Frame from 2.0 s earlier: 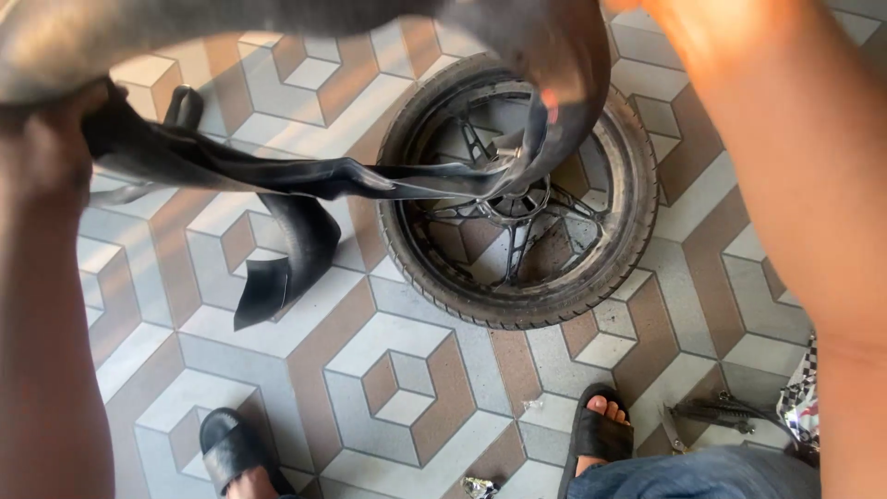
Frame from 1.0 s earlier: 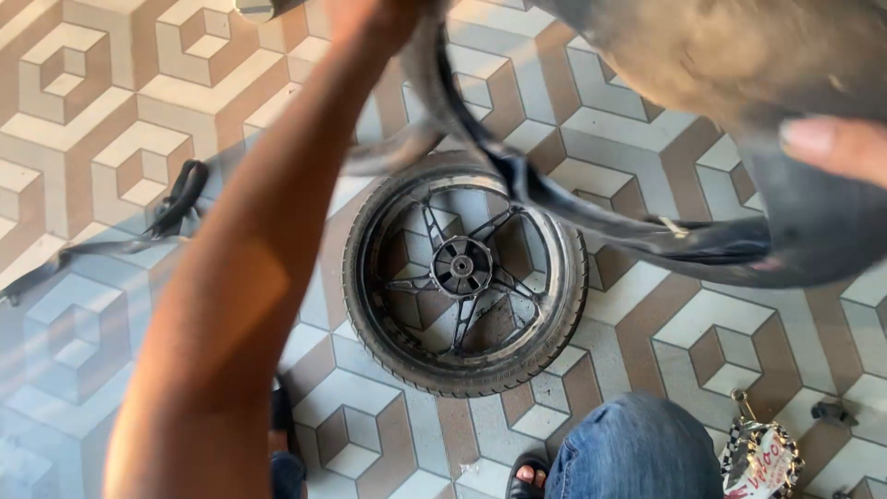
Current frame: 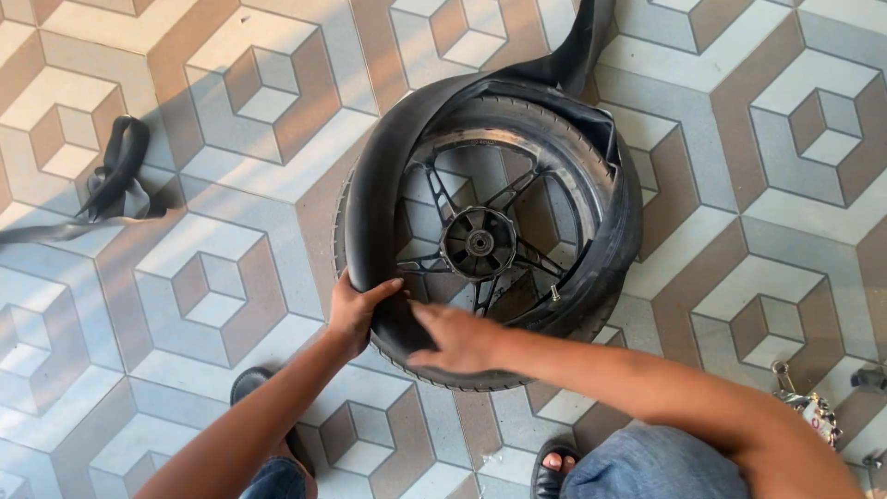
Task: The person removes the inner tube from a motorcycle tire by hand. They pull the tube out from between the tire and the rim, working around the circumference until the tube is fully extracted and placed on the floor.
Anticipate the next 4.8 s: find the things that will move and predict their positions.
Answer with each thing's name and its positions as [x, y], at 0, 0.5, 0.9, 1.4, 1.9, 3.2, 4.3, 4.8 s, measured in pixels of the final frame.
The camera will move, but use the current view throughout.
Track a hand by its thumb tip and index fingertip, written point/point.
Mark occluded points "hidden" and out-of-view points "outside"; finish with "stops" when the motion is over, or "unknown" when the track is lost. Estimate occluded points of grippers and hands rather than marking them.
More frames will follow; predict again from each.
black rubber inner tube: [621, 222] [630, 210] [642, 203] [615, 190] [619, 180] [611, 185] [624, 189] [612, 194]
motorcycle wheel with tire: [480, 243] [480, 243] [480, 243] [480, 243] [480, 243] [480, 243] [480, 243] [494, 261]
left hand: [407, 276]/[385, 273] [431, 313]/[397, 296] [395, 282]/[378, 274] [410, 283]/[371, 272] [398, 218]/[363, 204] [376, 193]/[350, 161] [421, 386]/[434, 373] [424, 402]/[454, 368]
right hand: [413, 358]/[414, 306] [602, 339]/[565, 280] [605, 389]/[613, 350] [522, 403]/[551, 384] [485, 377]/[512, 364] [478, 359]/[497, 350] [491, 371]/[493, 346] [480, 378]/[492, 368]

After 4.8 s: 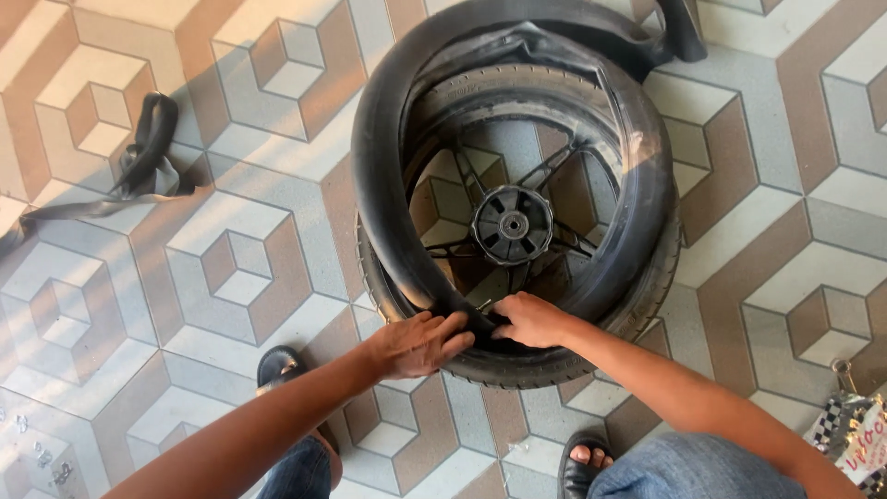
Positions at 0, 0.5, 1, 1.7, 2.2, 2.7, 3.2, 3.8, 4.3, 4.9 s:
black rubber inner tube: [647, 159] [637, 157] [638, 154] [637, 157] [629, 155] [618, 153] [631, 160] [628, 157] [622, 157] [617, 156]
motorcycle wheel with tire: [514, 225] [511, 218] [510, 215] [511, 216] [510, 215] stops
left hand: [436, 360]/[467, 330] [424, 364]/[454, 313] [422, 356]/[441, 325] [401, 339]/[446, 312] [408, 340]/[447, 319] [414, 340]/[444, 324] [418, 338]/[456, 329] [425, 352]/[453, 329] [418, 353]/[483, 299] [434, 362]/[469, 331]
right hand: [492, 341]/[505, 332] [483, 345]/[505, 340] [482, 332]/[482, 307] [482, 384]/[484, 325] [484, 338]/[480, 332] [484, 385]/[490, 341] [508, 339]/[502, 336] [524, 336]/[508, 337] [532, 333]/[514, 337] [515, 382]/[518, 345]

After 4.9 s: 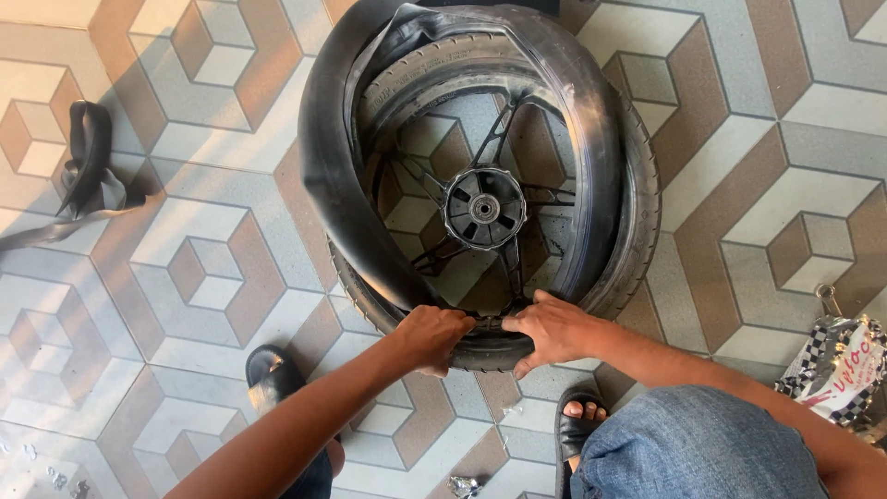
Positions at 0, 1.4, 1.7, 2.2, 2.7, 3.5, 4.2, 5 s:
black rubber inner tube: [595, 128] [594, 117] [610, 112] [614, 128] [613, 134] [604, 145] [597, 138] [594, 131]
motorcycle wheel with tire: [485, 208] [488, 207] [501, 207] [501, 219] stops
left hand: [433, 365]/[465, 328] [440, 353]/[463, 334] [449, 362]/[466, 342] [447, 365]/[460, 350] [441, 367]/[466, 345] [451, 384]/[470, 360] [453, 382]/[473, 355] [457, 379]/[475, 357]
right hand: [516, 378]/[516, 338] [423, 288]/[442, 279] [423, 307]/[444, 295] [520, 344]/[512, 320] [530, 340]/[517, 343] [542, 390]/[521, 347] [535, 400]/[538, 354] [401, 269]/[415, 265]

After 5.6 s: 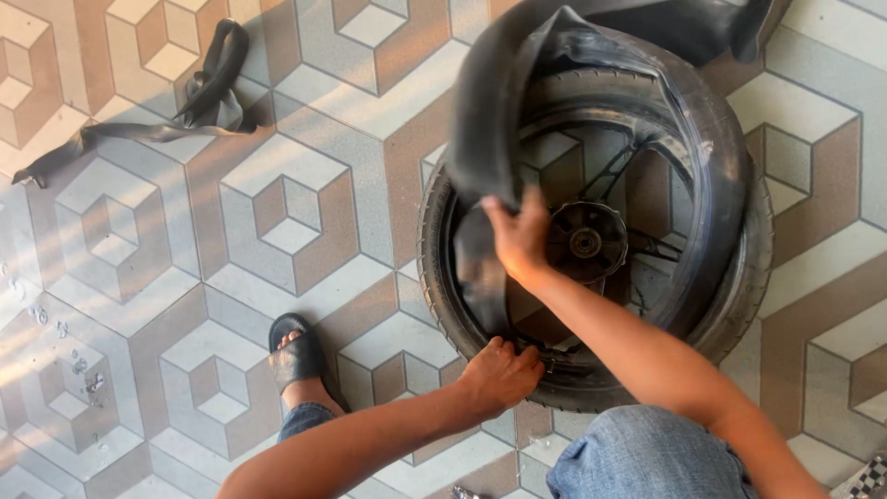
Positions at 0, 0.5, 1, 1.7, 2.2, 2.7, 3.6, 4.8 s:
black rubber inner tube: [722, 177] [731, 178] [720, 185] [732, 187] [707, 201] [709, 195] [715, 183] [729, 184]
motorcycle wheel with tire: [585, 243] [594, 247] [585, 250] [582, 246] [569, 245] [569, 240] [577, 223] [587, 226]
left hand: [513, 380]/[525, 365] [524, 372]/[541, 355] [507, 381]/[514, 373] [483, 375]/[504, 351] [487, 386]/[505, 360] [488, 388]/[495, 374] [515, 381]/[522, 361] [537, 387]/[531, 368]
right hand: [488, 203]/[502, 196] [480, 265]/[506, 274] [466, 300]/[480, 307] [569, 428]/[559, 355] [573, 429]/[563, 376] [557, 418]/[562, 375] [582, 396]/[580, 357] [576, 409]/[575, 365]

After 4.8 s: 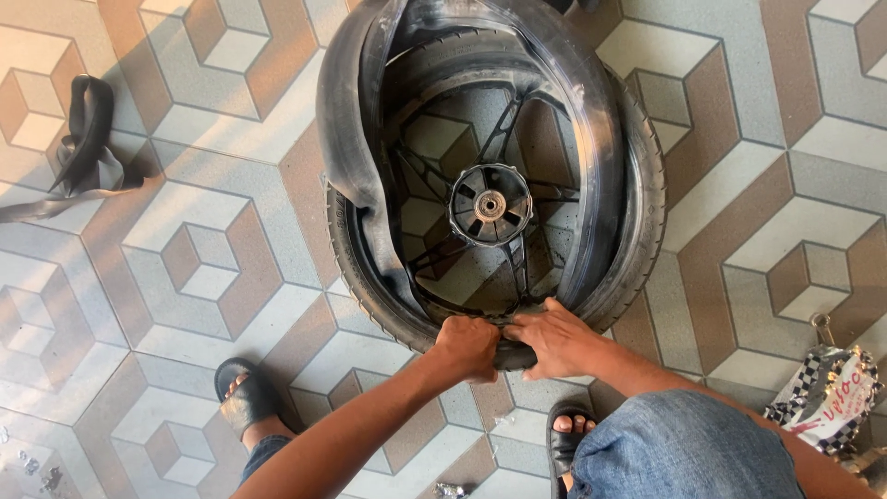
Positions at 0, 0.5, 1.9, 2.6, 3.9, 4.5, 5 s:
left hand: [482, 369]/[474, 353] [478, 373]/[482, 347] [487, 350]/[495, 343] [498, 357]/[501, 343] [506, 356]/[511, 344] stops
right hand: [524, 379]/[514, 338] [529, 385]/[509, 342] [510, 333]/[503, 313] [514, 333]/[507, 313] [518, 338]/[514, 311] [518, 320]/[517, 318] [527, 320]/[526, 320]

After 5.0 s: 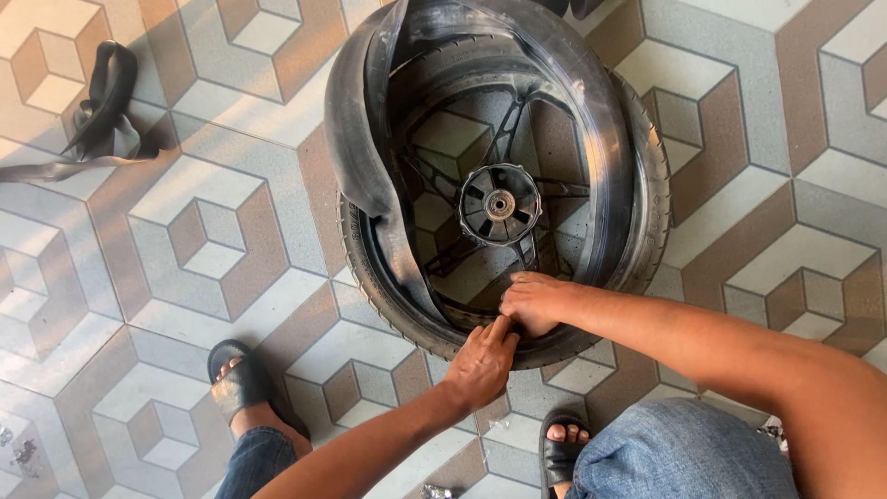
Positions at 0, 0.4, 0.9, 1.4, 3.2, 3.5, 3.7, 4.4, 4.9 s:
black rubber inner tube: [608, 146] [608, 147] [620, 148] [620, 146] hidden [411, 166] [421, 163] [661, 162] [656, 151]
motorcycle wheel with tire: [500, 205] [502, 207] [511, 207] [508, 203] hidden [360, 248] [380, 256] [541, 217] [539, 219]
left hand: [505, 352]/[507, 351] [506, 354]/[507, 353] [509, 374]/[509, 347] [498, 371]/[505, 348] unknown
right hand: [526, 323]/[526, 324] [529, 321]/[527, 324] [511, 328]/[526, 326] [523, 332]/[526, 318] [662, 422]/[665, 419] [655, 417]/[659, 417] [667, 416]/[678, 416] [539, 307]/[538, 296] [527, 315]/[532, 297]

